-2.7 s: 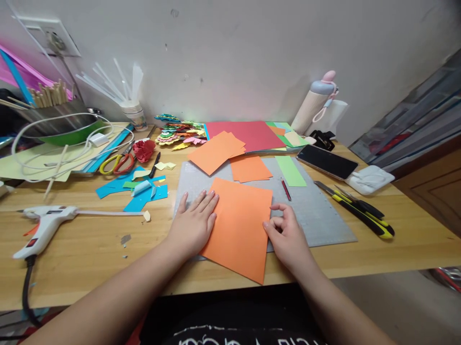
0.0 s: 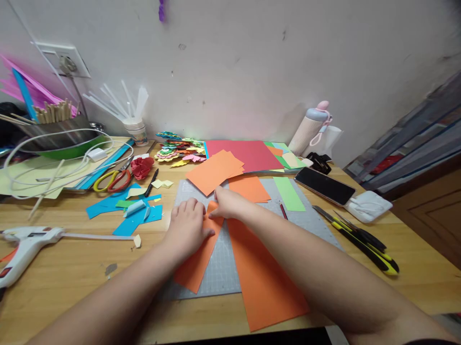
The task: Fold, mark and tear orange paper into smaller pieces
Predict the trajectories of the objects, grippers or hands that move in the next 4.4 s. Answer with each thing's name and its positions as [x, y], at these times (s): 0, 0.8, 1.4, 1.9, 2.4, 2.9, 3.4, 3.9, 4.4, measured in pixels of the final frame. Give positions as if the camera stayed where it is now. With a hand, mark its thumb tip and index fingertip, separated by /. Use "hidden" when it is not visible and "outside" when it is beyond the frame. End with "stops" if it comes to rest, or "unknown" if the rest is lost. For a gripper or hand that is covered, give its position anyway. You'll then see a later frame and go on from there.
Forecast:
narrow orange paper strip: [200, 254] [273, 197] [234, 173] [228, 169] [225, 164] hidden hidden hidden hidden
medium orange paper sheet: [211, 173] [199, 167] hidden hidden hidden [221, 175] [227, 160] [220, 163] [254, 204]
small stack of orange paper pieces: [234, 163] [234, 160] hidden hidden hidden [237, 181] [240, 160] [229, 162] [229, 162]
stack of colored paper with red top sheet: [249, 155] [249, 155] [253, 147] [252, 146] [251, 148] [248, 156] stops
left hand: [211, 225]/[204, 216] [232, 169]/[231, 162] [223, 143]/[225, 144] [225, 144]/[225, 146] [233, 149]/[229, 143] [216, 184]/[215, 189] [227, 169]/[225, 164] [213, 175]/[210, 170] [207, 202]/[231, 198]
right hand: [210, 217]/[214, 201] [295, 202]/[291, 190] [250, 184]/[252, 174] [229, 174]/[225, 178] [223, 149]/[220, 151] [260, 209]/[254, 203] [256, 197]/[253, 193] [258, 199]/[256, 196] [278, 181]/[258, 184]

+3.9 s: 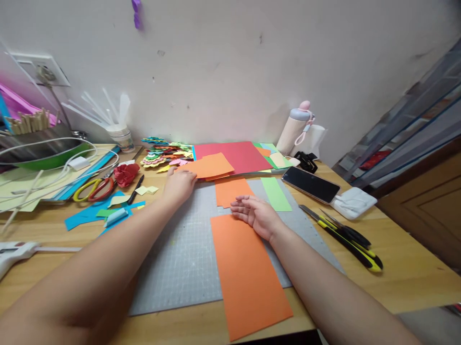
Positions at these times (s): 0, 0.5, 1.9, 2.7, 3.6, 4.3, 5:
medium orange paper sheet: [206, 167] [235, 209] [205, 225] stops
left hand: [199, 179]/[195, 175] [185, 209]/[209, 204] [176, 232]/[180, 231] [209, 248]/[220, 245] [198, 260]/[220, 252] [194, 277]/[227, 253] [191, 281]/[226, 256]
right hand: [242, 202]/[239, 199] [257, 184]/[238, 187] [230, 231]/[231, 214] [220, 227]/[229, 230] [233, 220]/[221, 220] stops

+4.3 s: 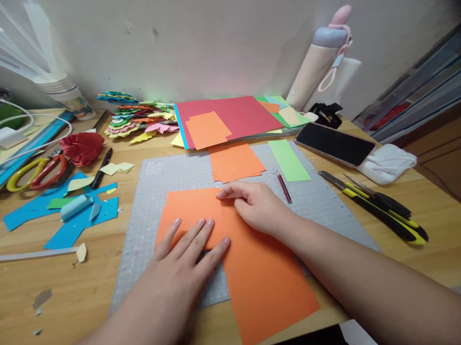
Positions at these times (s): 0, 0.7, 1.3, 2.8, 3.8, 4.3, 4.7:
left hand: [187, 278]/[231, 243] [184, 283]/[229, 246] [184, 285]/[228, 247] [220, 271]/[229, 233] [220, 271]/[230, 234] [221, 271]/[229, 234] [218, 269]/[225, 253]
right hand: [239, 201]/[219, 199] [239, 200]/[219, 198] [241, 200]/[219, 198] [241, 200]/[219, 198] [240, 197]/[220, 198] [232, 211]/[224, 217] [228, 211]/[229, 218]

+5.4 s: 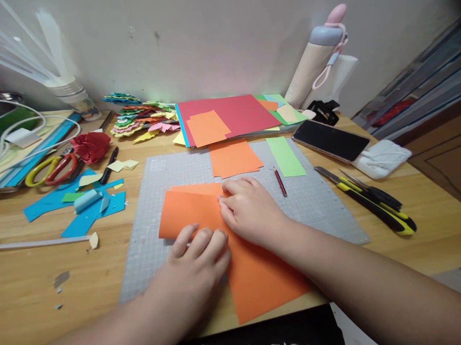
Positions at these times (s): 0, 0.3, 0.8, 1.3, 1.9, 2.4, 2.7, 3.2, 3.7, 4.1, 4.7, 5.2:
medium orange paper sheet: [193, 213] [193, 214] [195, 215] [195, 217] [212, 241] [207, 284] [200, 294] [212, 267] [199, 248] [201, 283] [186, 219] [192, 209]
left hand: [215, 259]/[224, 249] [214, 258]/[221, 245] [161, 266]/[170, 263] [175, 237]/[173, 225] [163, 200]/[174, 216] [200, 234]/[205, 240] [199, 242]/[201, 248] [174, 240]/[173, 245] [177, 209]/[179, 215] [202, 235]/[199, 246] [156, 189]/[154, 203] [158, 193]/[160, 203]
right hand: [221, 201]/[224, 208] [218, 210]/[223, 217] [219, 209]/[227, 219] [219, 208]/[225, 217] [255, 158]/[234, 169] [206, 223]/[215, 228] [212, 239]/[215, 243] [226, 210]/[237, 213] [226, 199]/[235, 204] [221, 234]/[221, 237] [225, 188]/[228, 198] [228, 181]/[220, 184]

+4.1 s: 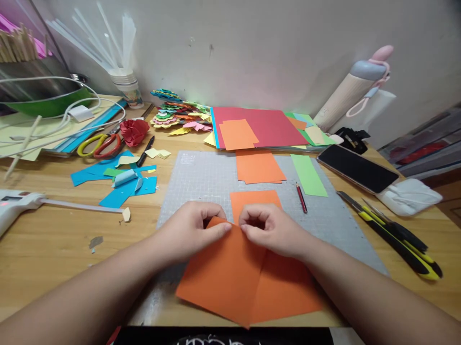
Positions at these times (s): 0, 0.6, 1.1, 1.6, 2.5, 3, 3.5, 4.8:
medium orange paper sheet: [225, 270] [218, 210] [225, 202] [234, 202] [226, 224] [226, 237] [227, 265] [221, 239]
left hand: [230, 228]/[224, 238] [199, 177]/[192, 189] [199, 181]/[197, 190] [208, 206]/[223, 195] [218, 197]/[222, 186] [217, 200]/[218, 197] [230, 231]/[232, 214] [214, 196]/[200, 206]
right hand: [246, 231]/[247, 234] [257, 190]/[256, 199] [263, 183]/[252, 186] [260, 195]/[249, 183] [247, 205]/[236, 192] [252, 215]/[241, 212] [235, 226]/[243, 234] [259, 193]/[255, 197]

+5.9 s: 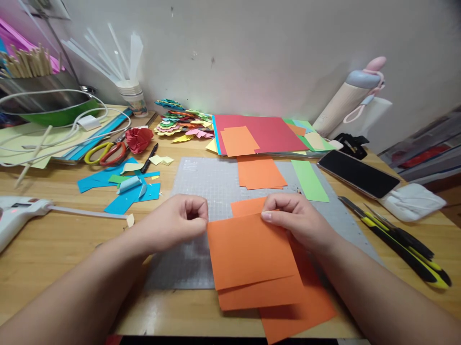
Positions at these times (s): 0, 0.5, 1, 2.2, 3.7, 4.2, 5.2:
medium orange paper sheet: [254, 261] [230, 265] [223, 268] [244, 238] [239, 219] [255, 229] [195, 211]
left hand: [200, 227]/[198, 227] [230, 221]/[217, 228] [230, 219]/[221, 234] [210, 199]/[214, 187] [204, 199]/[210, 184] [204, 198]/[208, 181] [202, 204]/[190, 183]
right hand: [264, 210]/[276, 219] [245, 223]/[249, 228] [252, 239]/[253, 240] [269, 207]/[273, 214] [269, 197]/[277, 197] [272, 229]/[283, 219] [240, 202]/[241, 196]

